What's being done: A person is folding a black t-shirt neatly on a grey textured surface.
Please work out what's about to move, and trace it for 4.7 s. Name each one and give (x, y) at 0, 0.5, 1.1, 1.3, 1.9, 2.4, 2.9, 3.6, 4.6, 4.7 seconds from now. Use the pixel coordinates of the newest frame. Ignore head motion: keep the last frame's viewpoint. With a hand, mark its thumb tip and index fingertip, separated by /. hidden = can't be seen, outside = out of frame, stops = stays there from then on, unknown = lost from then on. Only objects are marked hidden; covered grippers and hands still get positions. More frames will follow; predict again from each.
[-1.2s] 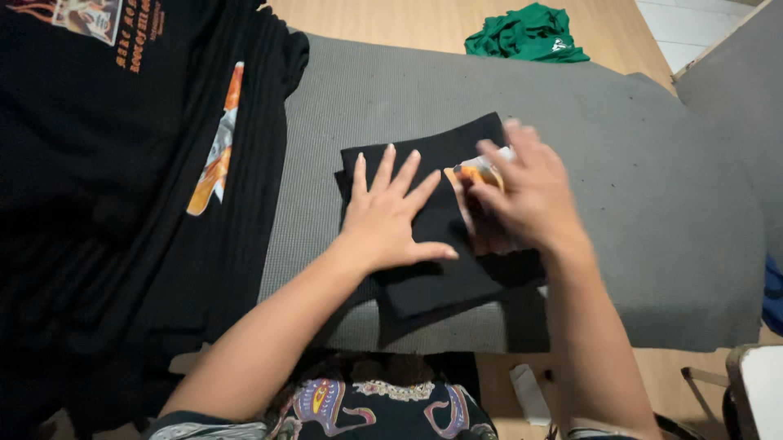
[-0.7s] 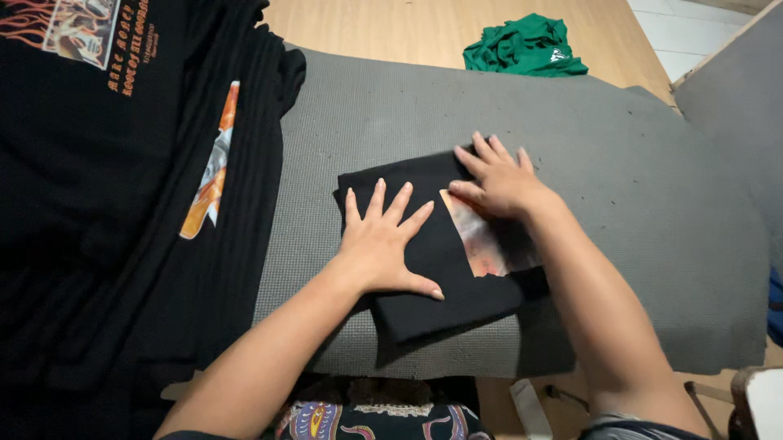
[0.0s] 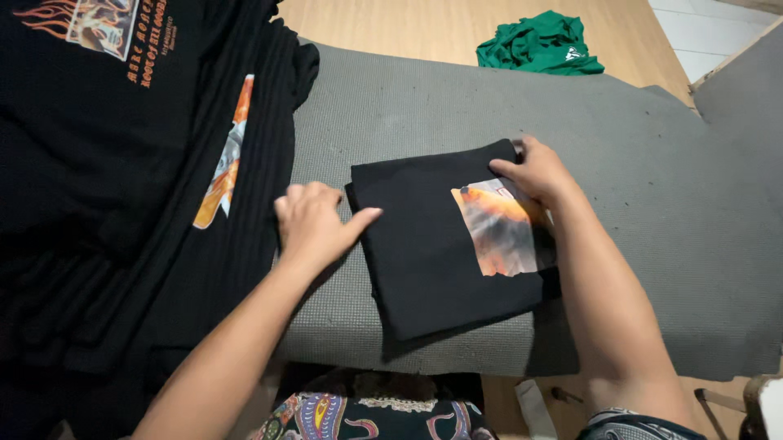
folded black t-shirt with banana print: (447, 238) (463, 233) (436, 216) (436, 213) (434, 215) (407, 221) (398, 216) (401, 217) (408, 203) (408, 201)
left hand: (376, 220)/(343, 207) (394, 195)/(368, 156) (340, 267)/(340, 271) (370, 228)/(372, 218) (447, 333)/(469, 282) (318, 216)/(316, 226) (401, 217)/(384, 175) (332, 191)/(309, 201) (335, 192)/(304, 162) (335, 184)/(301, 157)
right hand: (495, 168)/(518, 150) (531, 189)/(539, 167) (539, 271)/(538, 276) (541, 233)/(533, 232) (459, 193)/(455, 170) (488, 235)/(489, 217) (415, 194)/(421, 154) (465, 181)/(475, 166) (480, 188)/(490, 178) (481, 188)/(487, 178)

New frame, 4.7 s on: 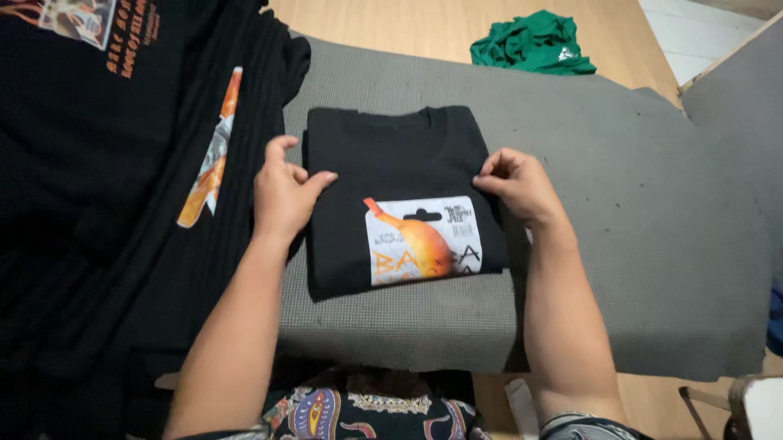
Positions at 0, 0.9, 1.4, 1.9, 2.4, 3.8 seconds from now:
folded black t-shirt with banana print: (404, 198) (396, 204) (400, 202) (394, 204) (394, 197) (409, 162)
left hand: (330, 180)/(295, 151) (324, 120)/(314, 125) (344, 110)/(341, 108) (417, 177)/(403, 139) (407, 199)/(402, 169) (309, 89)/(282, 68)
right hand: (477, 185)/(484, 176) (457, 116)/(468, 130) (471, 113)/(477, 104) (425, 139)/(417, 131) (344, 121)/(350, 117) (481, 114)/(491, 105)

